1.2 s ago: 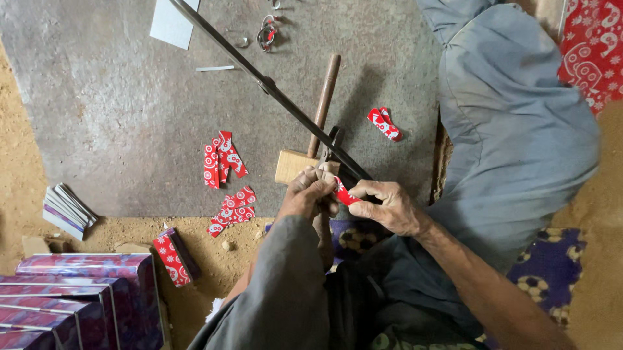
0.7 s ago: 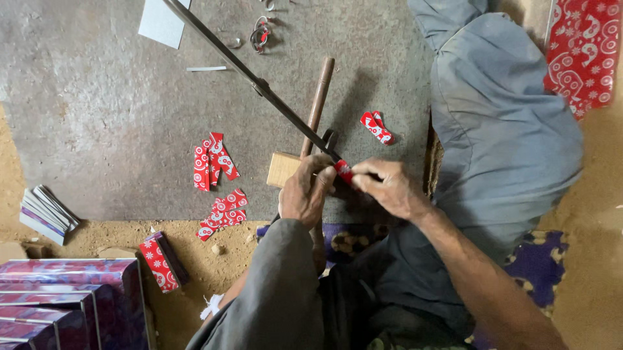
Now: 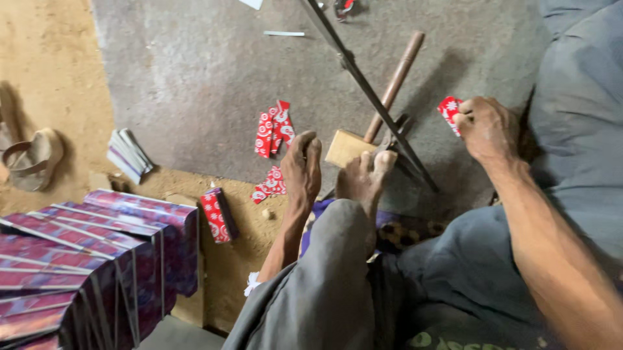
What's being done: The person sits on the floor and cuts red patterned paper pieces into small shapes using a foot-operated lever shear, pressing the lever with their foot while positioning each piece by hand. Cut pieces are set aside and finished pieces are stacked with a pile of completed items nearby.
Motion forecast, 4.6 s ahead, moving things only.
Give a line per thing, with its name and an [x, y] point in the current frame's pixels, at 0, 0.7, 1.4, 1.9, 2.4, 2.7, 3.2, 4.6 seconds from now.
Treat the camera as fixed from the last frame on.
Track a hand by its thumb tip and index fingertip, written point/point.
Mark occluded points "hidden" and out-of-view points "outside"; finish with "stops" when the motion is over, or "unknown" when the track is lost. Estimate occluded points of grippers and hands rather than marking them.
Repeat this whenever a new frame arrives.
left hand: [314, 141]/[311, 133] [269, 136]/[259, 133] [377, 173]/[387, 151] [379, 170]/[386, 152] [379, 174]/[389, 156] [380, 173]/[389, 154] [379, 177]/[390, 154] [286, 182]/[274, 170]
right hand: [457, 114]/[463, 112] [448, 114]/[453, 109] [571, 182]/[580, 167] [564, 175]/[576, 161] [541, 199]/[554, 184] [532, 212]/[544, 198] [549, 179]/[560, 163] [400, 179]/[396, 165]

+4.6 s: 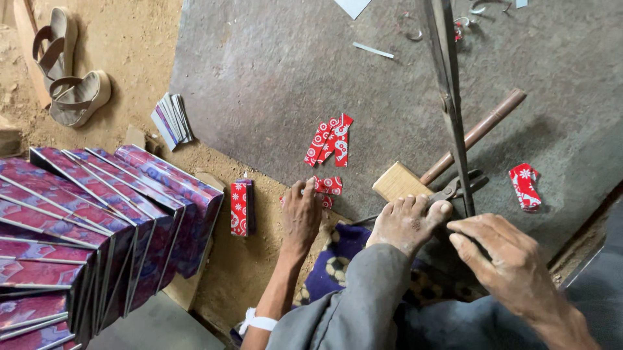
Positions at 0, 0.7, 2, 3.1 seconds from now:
red patterned strip: [313, 199] [427, 210] [448, 223] [442, 220]
left hand: [319, 197]/[312, 182] [402, 216]/[403, 206] [300, 148]/[302, 148] [352, 157]/[334, 129]
right hand: [457, 242]/[457, 225] [420, 217]/[424, 192] [455, 224]/[454, 213] [462, 224]/[461, 216]

